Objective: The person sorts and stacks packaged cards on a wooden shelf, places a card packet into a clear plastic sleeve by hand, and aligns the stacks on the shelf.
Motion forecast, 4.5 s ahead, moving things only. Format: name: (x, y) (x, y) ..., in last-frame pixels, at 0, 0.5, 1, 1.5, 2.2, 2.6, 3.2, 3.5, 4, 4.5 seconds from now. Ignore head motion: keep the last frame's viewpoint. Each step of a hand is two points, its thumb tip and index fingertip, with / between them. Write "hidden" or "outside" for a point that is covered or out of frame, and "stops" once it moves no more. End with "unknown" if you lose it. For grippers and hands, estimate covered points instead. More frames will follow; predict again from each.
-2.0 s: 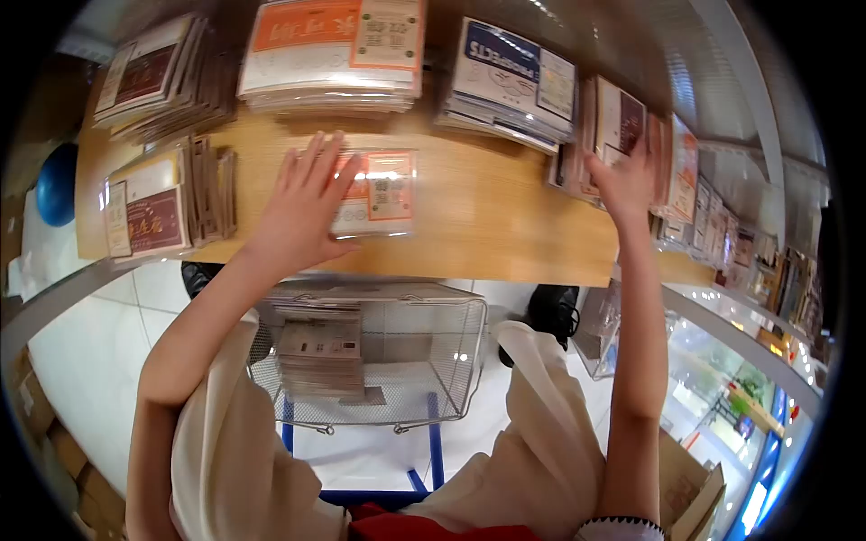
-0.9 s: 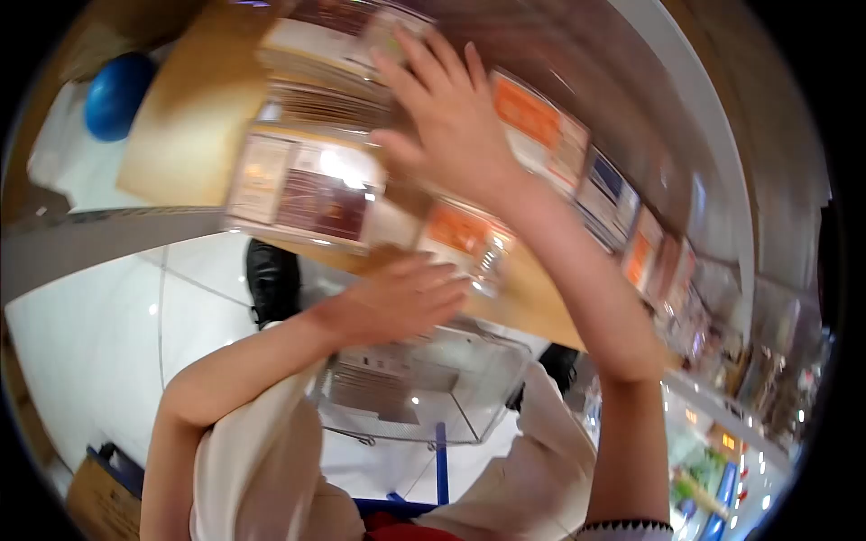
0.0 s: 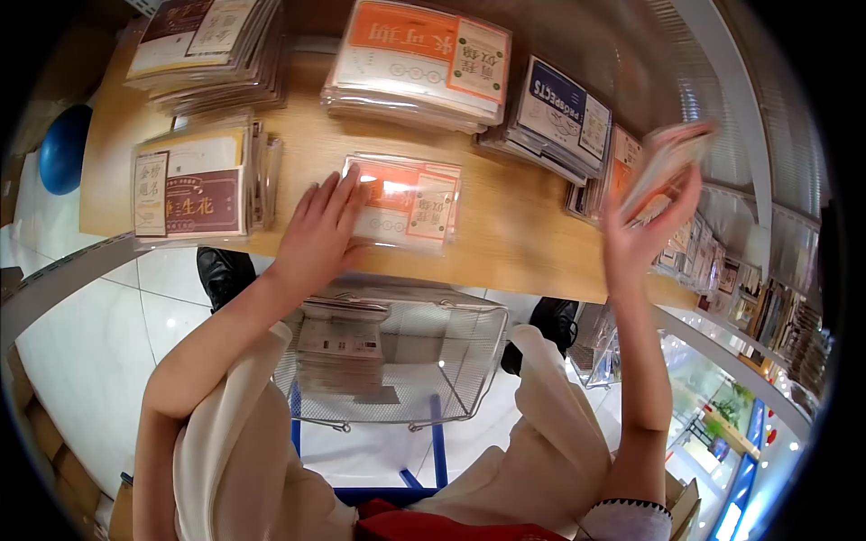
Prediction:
orange and white card packet: (666, 173) (389, 202) (404, 229) (400, 218) (398, 211) (390, 198) (390, 198) (390, 198) hidden hidden
bunch of orange and white card packets: (622, 162) (622, 162) (622, 162) (622, 162) (627, 171) (644, 194) (417, 265) (405, 235) (396, 209) (396, 208)
left hand: (357, 246)/(369, 187) (331, 216)/(339, 192) (379, 229)/(365, 200) (359, 233)/(349, 189) (360, 227)/(354, 165) (370, 270)/(397, 214) (354, 216)/(389, 224) (346, 220)/(368, 210) (319, 206)/(319, 180) (331, 199)/(330, 175)
right hand: (598, 189)/(681, 170) (404, 242)/(407, 173) (433, 200)/(447, 194) (413, 247)/(439, 193) (590, 203)/(634, 186) (658, 226)/(657, 224) (479, 294)/(465, 276) (495, 286)/(492, 260) (451, 263)/(435, 231) (433, 230)/(466, 188)

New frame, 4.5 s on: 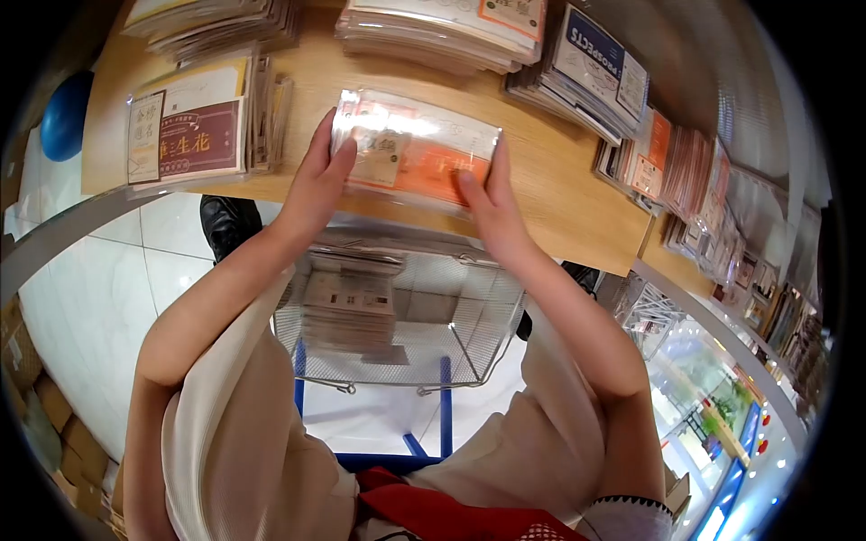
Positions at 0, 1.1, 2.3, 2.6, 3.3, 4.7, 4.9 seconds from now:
orange and white card packet: (651, 154) (648, 138) (424, 205) (563, 11) outside stops
blue and white PROSPECTS card packet: hidden hidden (358, 196) (284, 214) (354, 258) (546, 160) (549, 175)
blue PROSPECTS card packet in clear sleeve: hidden hidden (658, 124) (658, 124) (658, 124) (629, 142) (634, 153)
left hand: (344, 136)/(344, 113) (392, 195)/(429, 142) (370, 298)/(406, 211) (211, 192)/(295, 154) (310, 223)/(339, 173) (522, 190)/(560, 142) (527, 209)/(565, 159)
right hand: (458, 175)/(494, 135) (614, 144)/(665, 126) (437, 335)/(443, 122) (519, 61)/outside (404, 266)/(405, 184) (593, 156)/(646, 155) (596, 168)/(645, 161)

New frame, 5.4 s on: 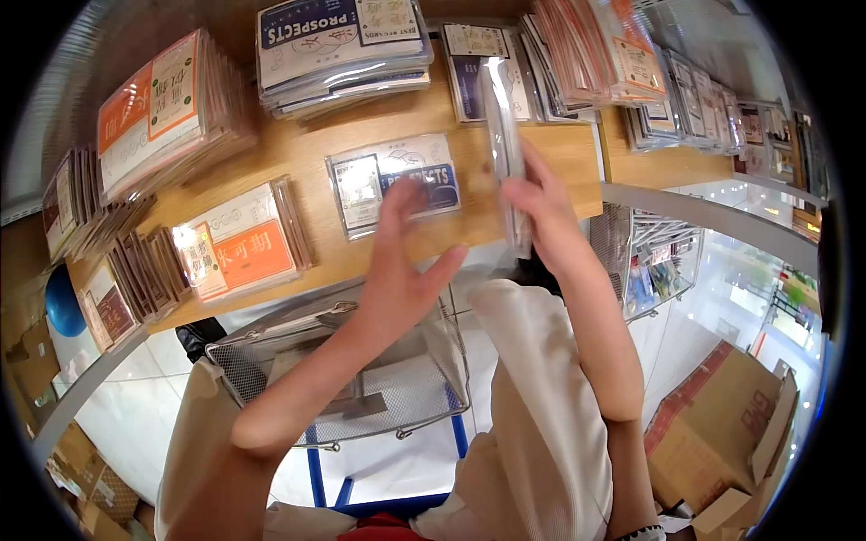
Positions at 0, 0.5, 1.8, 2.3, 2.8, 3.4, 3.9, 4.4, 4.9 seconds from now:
blue PROSPECTS card packet in clear sleeve: (506, 151) (464, 171) (510, 170) (507, 173) (469, 167) (489, 245) (479, 248) (450, 260) (446, 259)
left hand: (461, 252)/(420, 180) (488, 220)/(474, 181) (445, 205)/(460, 203) (457, 213)/(463, 205) (427, 181)/(424, 153) (476, 224)/(477, 188) (449, 218)/(457, 191) (420, 218)/(427, 190) (418, 220)/(428, 193)
right hand: (491, 180)/(500, 138) (479, 192)/(479, 176) (534, 173)/(525, 173) (527, 174)/(517, 170) (516, 181)/(558, 153) (500, 202)/(503, 179) (504, 212)/(485, 177) (473, 218)/(460, 184) (473, 208)/(459, 183)

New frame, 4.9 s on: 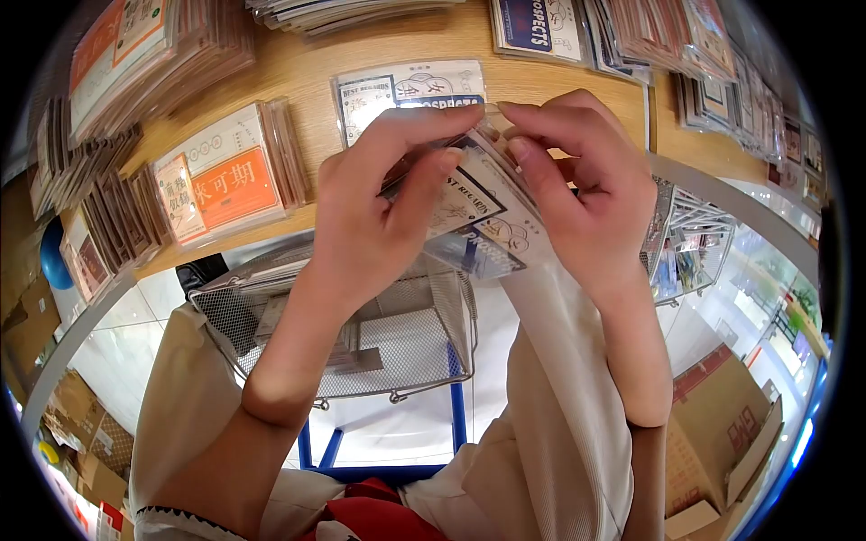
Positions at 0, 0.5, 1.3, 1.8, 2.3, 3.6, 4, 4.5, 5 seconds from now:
blue PROSPECTS card packet in clear sleeve: (480, 210) (482, 225) (477, 242) (476, 236) (477, 246) (472, 239) (466, 254) (459, 260) (450, 81)
left hand: (444, 151)/(462, 116) (439, 157)/(458, 113) (416, 143)/(437, 119) (444, 158)/(441, 114) (445, 159)/(445, 122) (443, 154)/(450, 124) (448, 152)/(453, 133) (414, 159)/(425, 118) (370, 76)/(351, 45)
right hand: (519, 146)/(506, 108) (515, 178)/(487, 129) (497, 177)/(479, 129) (500, 165)/(480, 130) (506, 175)/(485, 133) (489, 168)/(482, 143) (491, 178)/(479, 138) (462, 216)/(446, 141) (510, 113)/(505, 81)

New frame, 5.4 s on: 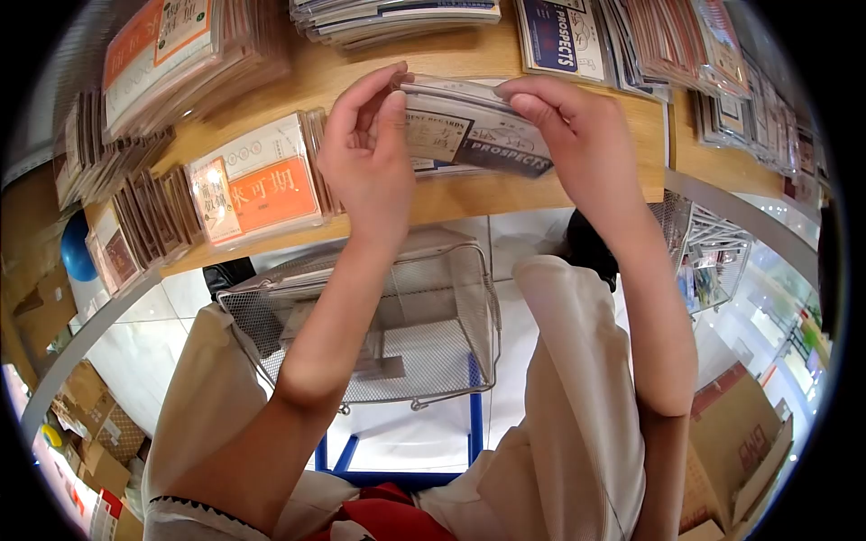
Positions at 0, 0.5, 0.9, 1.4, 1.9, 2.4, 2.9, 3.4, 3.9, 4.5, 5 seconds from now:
blue PROSPECTS card packet in clear sleeve: (476, 128) (498, 188) (494, 195) (487, 188) (501, 193) (497, 215) (474, 149) (467, 169) (456, 198) (417, 177) (417, 169)
left hand: (400, 95)/(392, 69) (417, 95)/(414, 70) (423, 103)/(421, 80) (424, 113)/(420, 85) (463, 122)/(447, 73) (453, 116)/(446, 105) (429, 120)/(423, 79) (437, 131)/(429, 106) (418, 138)/(396, 92) (367, 122)/(361, 108) (362, 127)/(360, 116)
right hand: (518, 102)/(518, 96) (531, 121)/(510, 134) (519, 140)/(512, 138) (526, 139)/(533, 130) (553, 121)/(547, 117) (550, 132)/(541, 134) (521, 145)/(534, 136) (506, 147)/(506, 143) (475, 175)/(483, 168) (429, 203)/(458, 192) (434, 201)/(460, 186)

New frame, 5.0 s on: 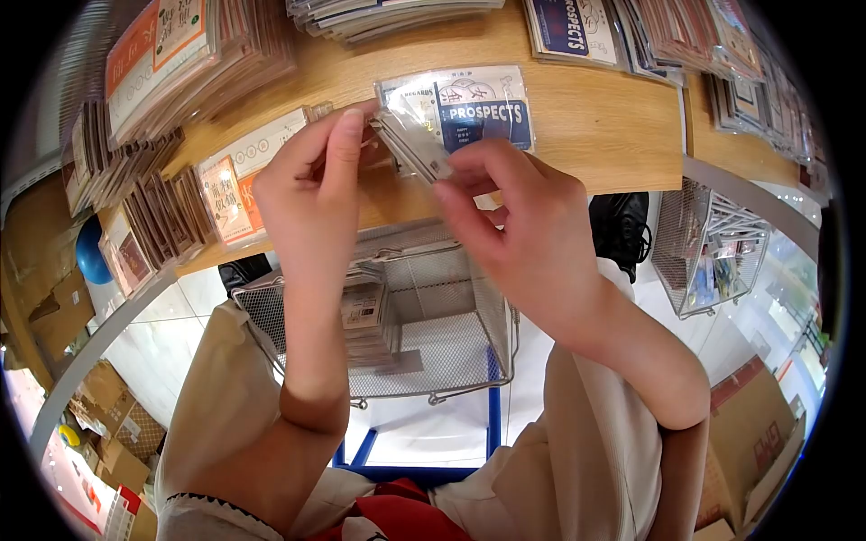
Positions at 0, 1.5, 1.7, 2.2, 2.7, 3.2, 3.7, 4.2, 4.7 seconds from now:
blue PROSPECTS card packet in clear sleeve: (425, 160) (428, 163) (438, 153) (450, 144) (454, 148) (458, 122) (460, 122) (443, 118) (432, 112)
left hand: (366, 119)/(364, 108) (373, 113)/(370, 107) (383, 105)/(382, 101) (402, 106)/(406, 90) (408, 110)/(410, 89) (409, 99)/(409, 75) (412, 94)/(412, 75) (406, 89)/(403, 78) (415, 104)/(406, 89)
right hand: (443, 192)/(470, 175) (434, 203)/(458, 175) (446, 185)/(442, 126) (483, 156)/(458, 101) (503, 151)/(464, 98) (505, 137)/(469, 81) (506, 135)/(474, 77) (480, 152)/(460, 90) (454, 122)/(457, 109)

